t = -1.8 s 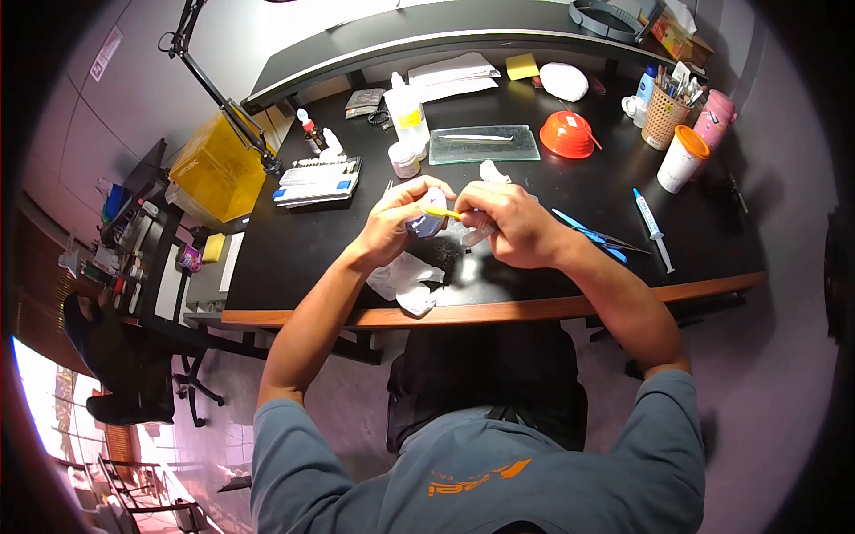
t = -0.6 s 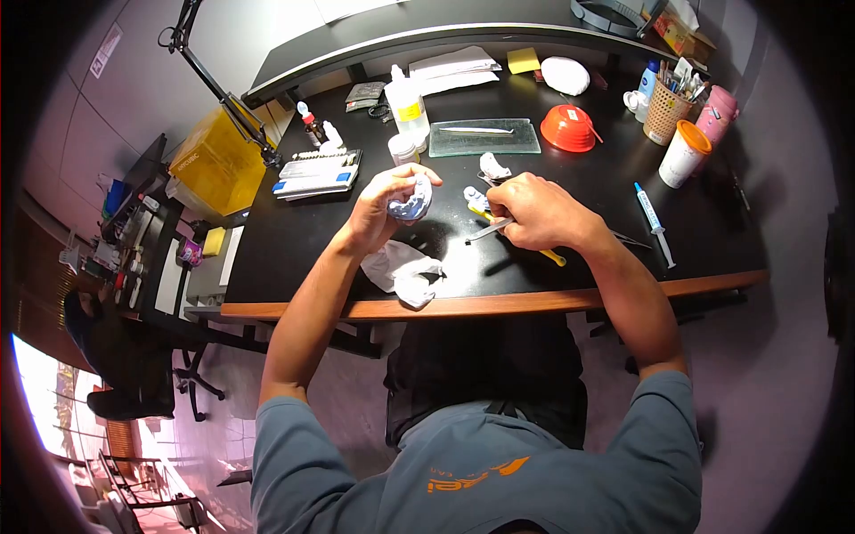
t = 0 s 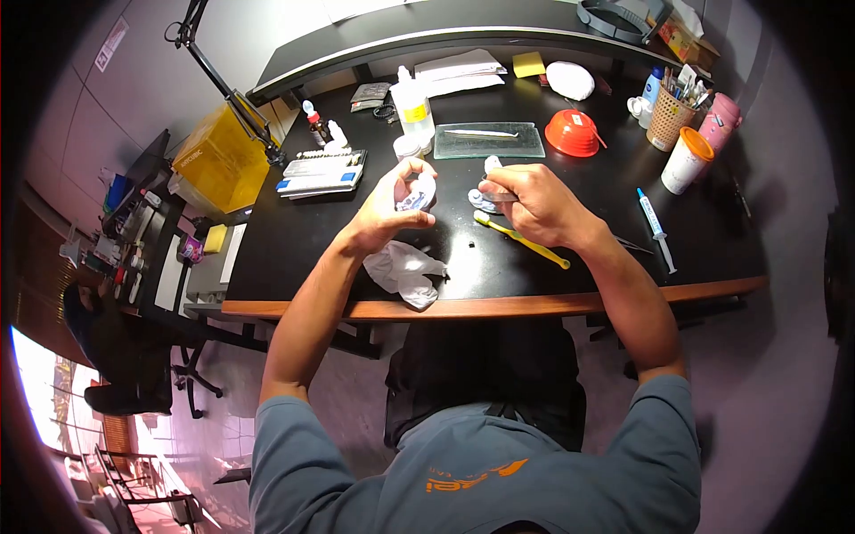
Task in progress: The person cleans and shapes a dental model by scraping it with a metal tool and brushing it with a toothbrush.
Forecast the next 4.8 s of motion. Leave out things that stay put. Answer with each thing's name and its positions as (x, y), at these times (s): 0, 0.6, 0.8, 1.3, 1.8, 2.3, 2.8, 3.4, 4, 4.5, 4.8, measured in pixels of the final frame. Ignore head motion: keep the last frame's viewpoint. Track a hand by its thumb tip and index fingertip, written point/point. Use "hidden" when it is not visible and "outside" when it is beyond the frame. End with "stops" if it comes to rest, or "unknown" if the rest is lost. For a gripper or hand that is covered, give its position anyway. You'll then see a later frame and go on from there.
light blue dental arch model: (417, 195) (433, 183) (462, 189) hidden hidden hidden (437, 196) (428, 204) (428, 221) stops
metal scraping tool: (497, 196) hidden hidden hidden hidden hidden (568, 174) (487, 205) (473, 231) (472, 242) (474, 246)
left hand: (437, 226)/(435, 177) (449, 209)/(430, 166) (474, 217)/(454, 171) (440, 230)/(433, 177) (434, 238)/(430, 180) (463, 233)/(453, 168) (440, 226)/(427, 187) (434, 225)/(444, 183) (437, 237)/(446, 205) (451, 250)/(448, 213) (446, 250)/(446, 206)
right hand: (490, 191)/(495, 197) (549, 171)/(530, 185) (547, 159)/(524, 164) (507, 155)/(490, 162) (510, 152)/(492, 160) (507, 149)/(489, 160) (605, 143)/(563, 149) (464, 204)/(463, 189) (445, 238)/(438, 218) (445, 240)/(440, 224) (448, 244)/(442, 231)

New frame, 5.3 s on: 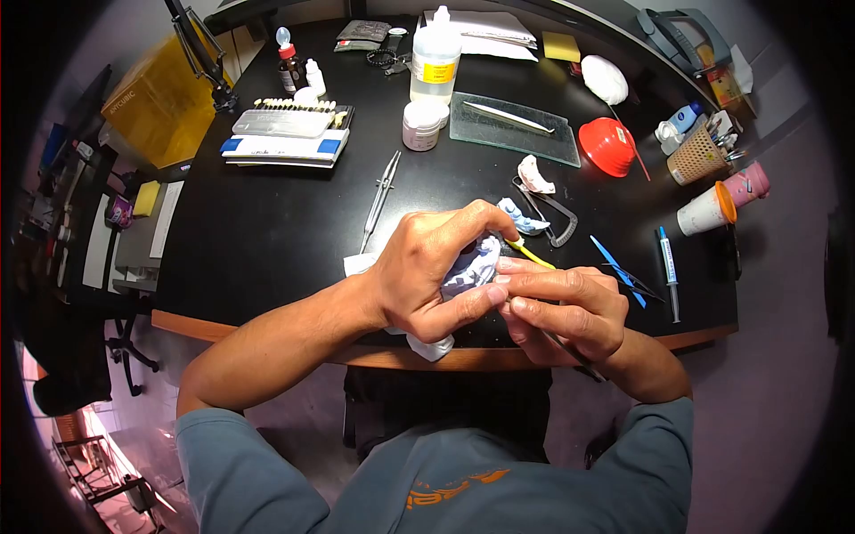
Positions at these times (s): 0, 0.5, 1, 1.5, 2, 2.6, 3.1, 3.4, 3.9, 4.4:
metal scraping tool: (556, 338) (559, 340) (555, 335) (562, 305) (557, 315) (560, 322) (562, 325) stops
left hand: (493, 298)/(505, 233) (494, 293)/(504, 205) (488, 288)/(493, 192) (495, 284)/(505, 224) (489, 290)/(490, 235) (487, 291)/(482, 243) (497, 295)/(484, 250) (493, 294)/(485, 253) (494, 296)/(484, 254) (504, 305)/(494, 256)
right hand: (505, 310)/(510, 300) (506, 312)/(511, 309) (510, 307)/(511, 306) (516, 287)/(530, 283) (508, 300)/(519, 293) (510, 305)/(518, 296) (515, 303)/(518, 300) (513, 308)/(518, 303) (515, 306)/(518, 301) (520, 308)/(530, 302)

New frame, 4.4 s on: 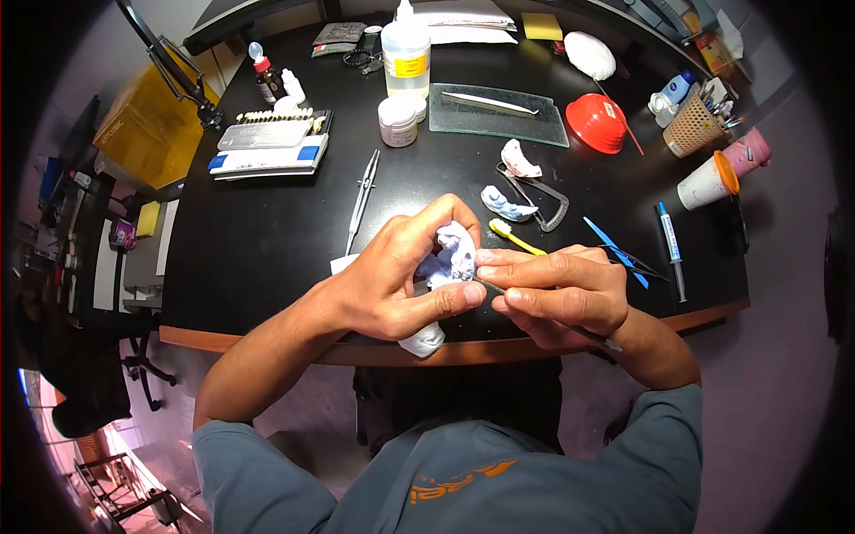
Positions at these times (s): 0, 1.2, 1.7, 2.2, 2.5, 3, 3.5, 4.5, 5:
light blue dental arch model: (450, 256) (449, 255) (449, 261) (448, 256) (451, 257) (449, 260) (453, 251) (462, 235) (453, 241)
metal scraping tool: (550, 316) (554, 312) (552, 317) (555, 317) (554, 311) (553, 318) (552, 299) (569, 284) (565, 285)
left hand: (483, 298)/(471, 247) (486, 297)/(470, 251) (479, 294)/(465, 256) (487, 293)/(472, 254) (483, 306)/(471, 256) (485, 296)/(469, 257) (486, 291)/(476, 246) (489, 272)/(464, 214) (481, 248)/(448, 219)
right hand: (500, 300)/(506, 294) (499, 297)/(504, 293) (500, 300)/(501, 297) (499, 295)/(502, 291) (503, 296)/(505, 289) (495, 301)/(500, 295) (501, 283)/(510, 278) (514, 267)/(535, 257) (512, 266)/(528, 257)

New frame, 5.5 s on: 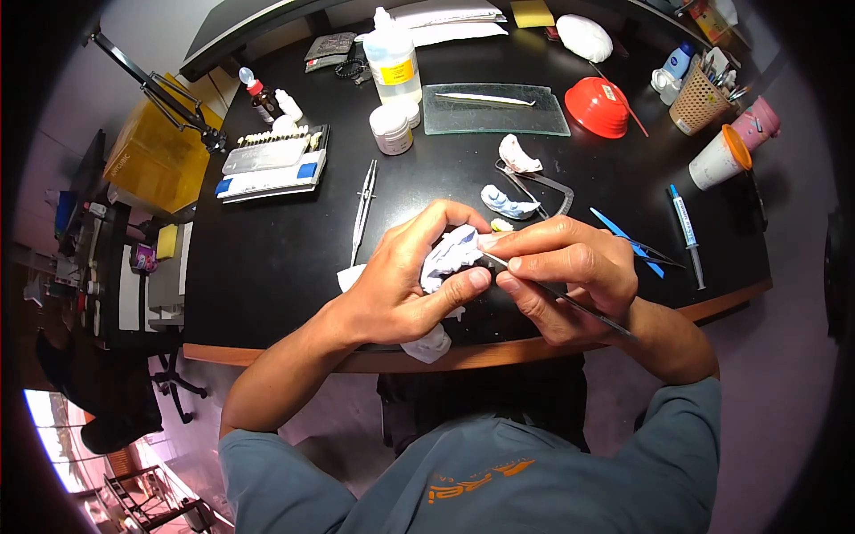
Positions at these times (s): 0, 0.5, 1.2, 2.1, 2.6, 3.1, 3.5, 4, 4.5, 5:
light blue dental arch model: (450, 256) (452, 261) (447, 258) (452, 274) (467, 323) (466, 322) (466, 320) (464, 313) stops
metal scraping tool: (553, 291) (552, 292) (554, 294) (642, 217) (532, 383) (518, 386) (517, 389) (513, 378) (510, 362) (511, 368)
left hand: (482, 280)/(482, 231) (485, 286)/(480, 234) (469, 298)/(476, 234) (487, 284)/(456, 255) (474, 340)/(461, 316) (466, 347)/(465, 332) (466, 341)/(462, 326) (464, 332)/(461, 319) (459, 333)/(458, 315) (459, 337)/(462, 312)
right hand: (504, 277)/(515, 263) (500, 278)/(511, 265) (499, 282)/(506, 263) (593, 179)/(602, 169) (506, 352)/(521, 346) (499, 353)/(508, 348) (505, 361)/(509, 351) (498, 356)/(513, 352) (497, 344)/(507, 344) (497, 349)/(502, 337)

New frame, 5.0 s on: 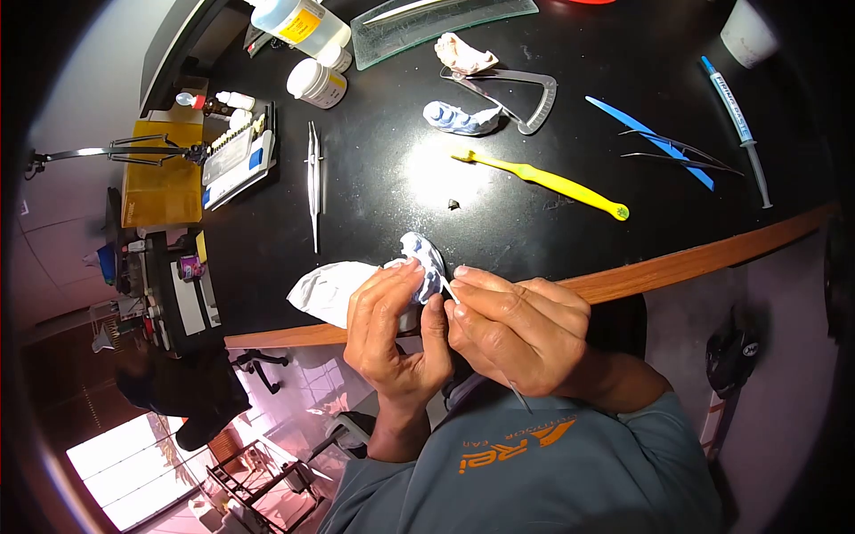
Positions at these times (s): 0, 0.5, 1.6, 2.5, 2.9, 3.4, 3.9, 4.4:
metal scraping tool: (481, 340) (486, 345) (488, 350) (486, 351) (490, 354) (483, 351) (484, 351) (489, 356)

